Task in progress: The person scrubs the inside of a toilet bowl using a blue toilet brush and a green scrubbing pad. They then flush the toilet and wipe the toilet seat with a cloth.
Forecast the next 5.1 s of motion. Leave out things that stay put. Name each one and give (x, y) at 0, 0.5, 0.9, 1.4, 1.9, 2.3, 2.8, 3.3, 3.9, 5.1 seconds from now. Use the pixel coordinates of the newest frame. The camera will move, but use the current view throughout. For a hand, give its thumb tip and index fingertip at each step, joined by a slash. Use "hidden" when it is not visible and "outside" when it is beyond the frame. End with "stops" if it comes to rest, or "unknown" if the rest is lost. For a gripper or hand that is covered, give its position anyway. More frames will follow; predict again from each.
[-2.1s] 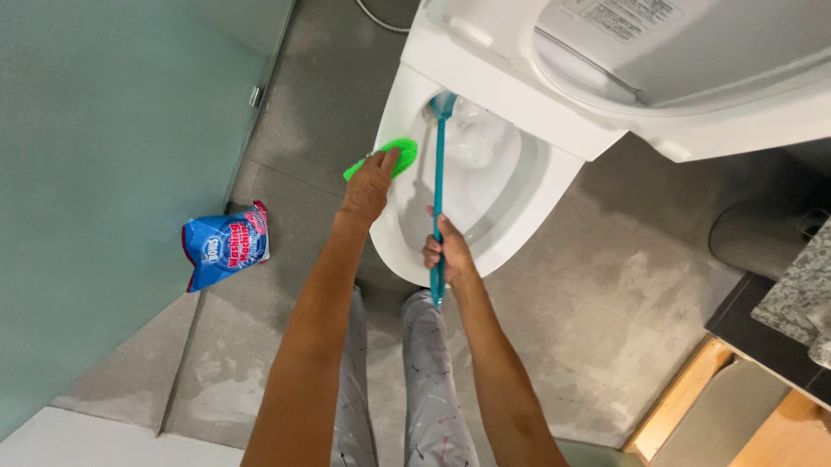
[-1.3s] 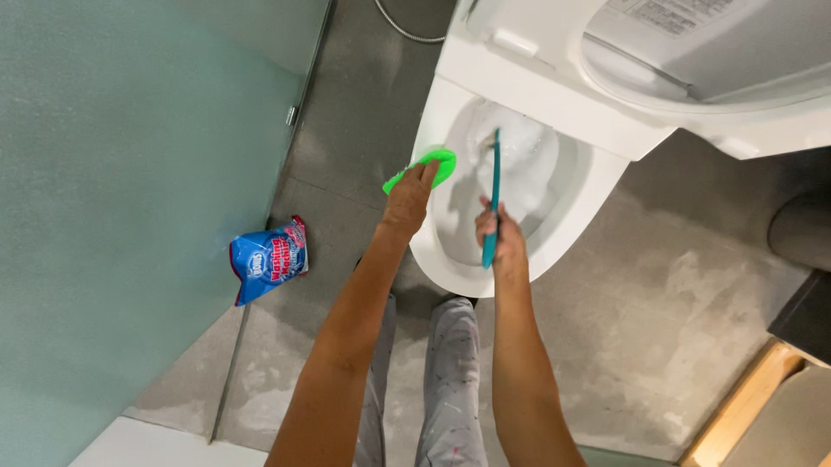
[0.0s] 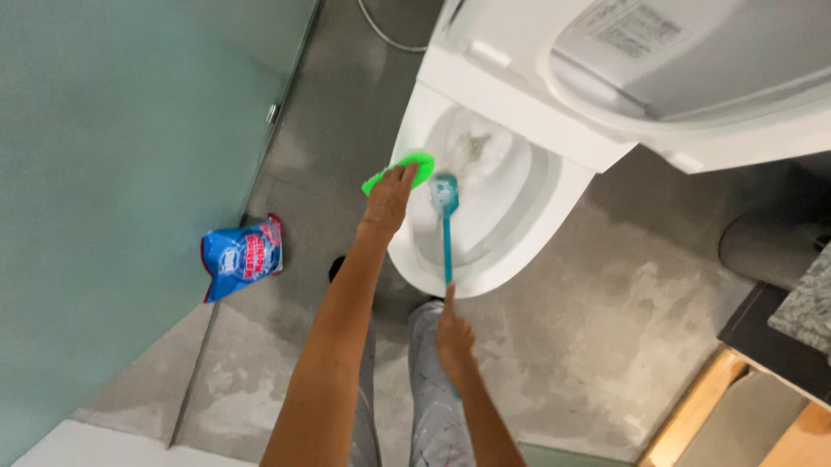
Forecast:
teal long-handled toilet brush: (448, 270) (527, 236) (511, 256) (470, 238) (468, 228) (469, 248) (459, 254) (460, 254) (472, 253) (529, 238)
green scrubbing brush: (401, 171) (407, 175) (406, 175) (406, 175) (417, 182) (416, 183) (430, 183) (432, 185) (421, 171) (405, 171)
left hand: (399, 192)/(414, 165) (411, 188)/(423, 171) (407, 193)/(424, 169) (413, 198)/(415, 170) (419, 188)/(418, 162) (417, 187)/(414, 161) (431, 189)/(431, 163) (433, 191)/(428, 166) (419, 186)/(418, 162) (416, 187)/(424, 160)
right hand: (457, 263)/(470, 237) (528, 288)/(535, 252) (515, 310)/(521, 276) (469, 274)/(479, 247) (473, 277)/(480, 251) (475, 287)/(481, 257) (455, 299)/(472, 268) (455, 300)/(470, 273) (456, 290)/(478, 267) (538, 291)/(542, 259)

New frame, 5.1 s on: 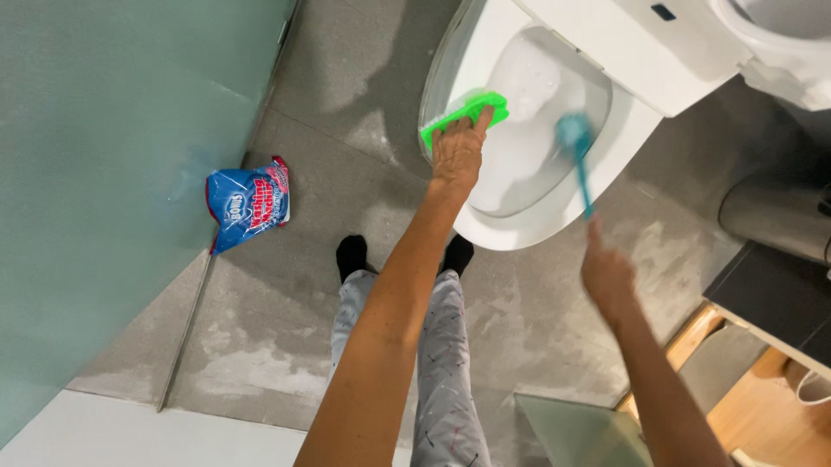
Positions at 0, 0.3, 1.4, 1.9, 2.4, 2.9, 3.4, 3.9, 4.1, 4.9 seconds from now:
teal long-handled toilet brush: (586, 197) (588, 228) (568, 209) (526, 208) (519, 229) (595, 198) (596, 186) (555, 198) (498, 218) (513, 264)
right hand: (593, 252)/(598, 219) (595, 283)/(599, 249) (594, 239)/(586, 205) (539, 243)/(544, 210) (539, 277)/(543, 244) (597, 253)/(608, 219) (599, 249)/(609, 209) (566, 247)/(574, 211) (509, 282)/(517, 247) (517, 296)/(527, 262)

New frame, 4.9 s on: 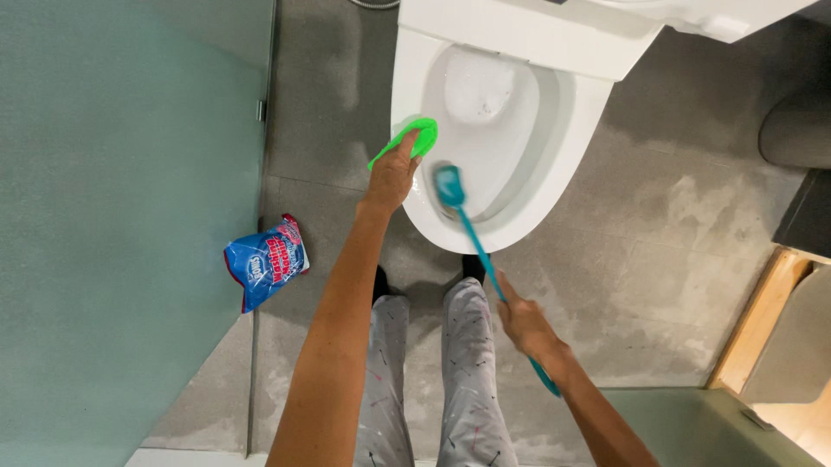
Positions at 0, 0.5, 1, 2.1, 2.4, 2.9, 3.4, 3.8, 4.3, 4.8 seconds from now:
teal long-handled toilet brush: (488, 267) (506, 185) (479, 219) (452, 135) (477, 145) (479, 149) (566, 223) (540, 233) (469, 234) (521, 212)
green scrubbing brush: (406, 141) (405, 136) (412, 143) (407, 136) (411, 136) (382, 154) (390, 147) (392, 157) (392, 148) (397, 149)
left hand: (417, 158)/(415, 132) (415, 157)/(413, 130) (416, 157)/(413, 132) (417, 158)/(413, 133) (415, 154)/(409, 126) (387, 153)/(368, 131) (403, 163)/(389, 134) (401, 166)/(394, 132) (402, 169)/(397, 137) (407, 169)/(400, 136)
right hand: (500, 298)/(500, 262) (499, 214)/(510, 190) (483, 240)/(499, 213) (448, 161)/(459, 145) (486, 163)/(480, 143) (487, 169)/(482, 148) (601, 248)/(590, 225) (584, 252)/(560, 216) (503, 291)/(494, 256) (519, 279)/(520, 242)

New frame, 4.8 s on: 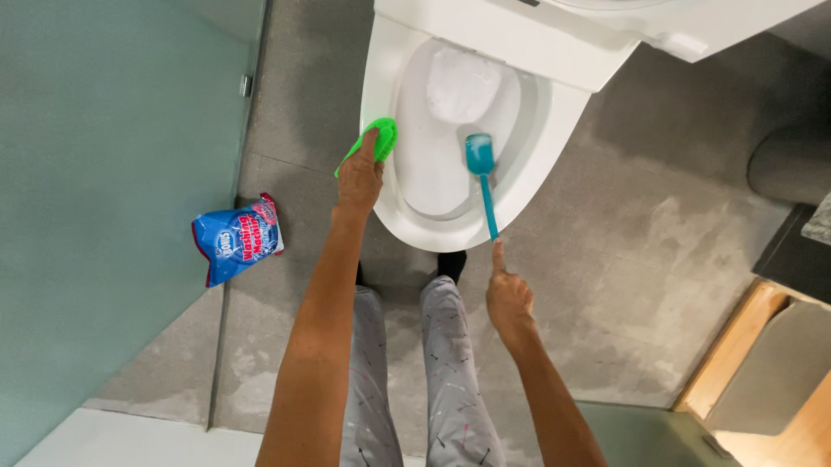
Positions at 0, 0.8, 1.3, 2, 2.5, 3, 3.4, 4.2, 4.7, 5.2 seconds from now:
teal long-handled toilet brush: (491, 218) (449, 198) (470, 233) (497, 197) (445, 155) (439, 143) (497, 124) (513, 157) (471, 249) (477, 236)
green scrubbing brush: (370, 144) (376, 144) (378, 149) (375, 146) (381, 139) (382, 149) (381, 152) (392, 149) (395, 145) (392, 156)
left hand: (379, 165)/(373, 131) (387, 164)/(384, 133) (383, 164)/(383, 131) (383, 166)/(382, 136) (387, 164)/(385, 131) (388, 168)/(389, 134) (385, 171)/(386, 139) (396, 170)/(396, 137) stops
right hand: (483, 285)/(487, 248) (453, 244)/(458, 211) (480, 292)/(482, 246) (499, 265)/(507, 226) (431, 179)/(449, 161) (433, 157)/(434, 148) (520, 136)/(494, 115) (490, 155)/(480, 158) (480, 281)/(478, 251) (482, 260)/(481, 221)

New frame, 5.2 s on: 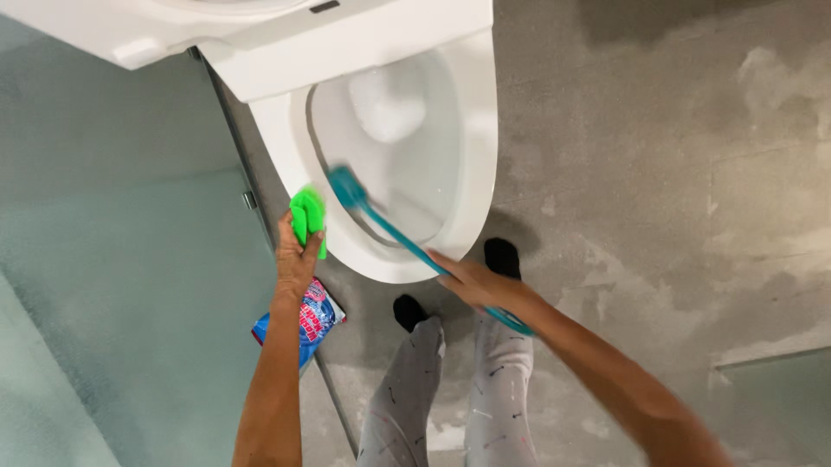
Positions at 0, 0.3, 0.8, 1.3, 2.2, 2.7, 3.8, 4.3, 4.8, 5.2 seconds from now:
teal long-handled toilet brush: (415, 250) (408, 211) (391, 213) (470, 208) (444, 249) (473, 179) (434, 223) (461, 228) (403, 135) (411, 172)
left hand: (321, 225)/(299, 201) (328, 230)/(305, 205) (325, 228)/(302, 205) (329, 228)/(313, 206) (323, 231)/(315, 209) (325, 232)/(317, 207) (322, 229)/(313, 202) (325, 229)/(319, 205) stops
right hand: (433, 270)/(414, 233) (424, 228)/(411, 199) (404, 246)/(405, 210) (525, 243)/(497, 204) (480, 275)/(464, 240) (495, 228)/(482, 193) (462, 246)/(434, 210) (524, 256)/(484, 227) (424, 158)/(399, 123) (419, 192)/(420, 163)

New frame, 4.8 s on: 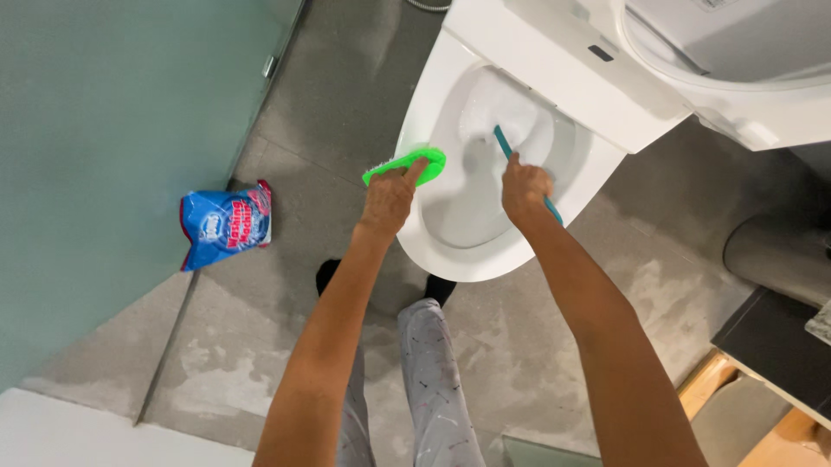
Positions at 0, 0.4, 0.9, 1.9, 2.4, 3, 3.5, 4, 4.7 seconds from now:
teal long-handled toilet brush: (517, 166) (490, 193) (455, 208) (495, 181) (483, 168) (451, 219) (508, 154) (485, 198) (512, 214)
right hand: (518, 196)/(520, 154) (487, 214)/(499, 191) (451, 232)/(466, 210) (491, 198)/(505, 176) (468, 197)/(484, 183) (445, 250)/(459, 224) (507, 182)/(515, 148) (482, 230)/(485, 213) (494, 259)/(505, 244)

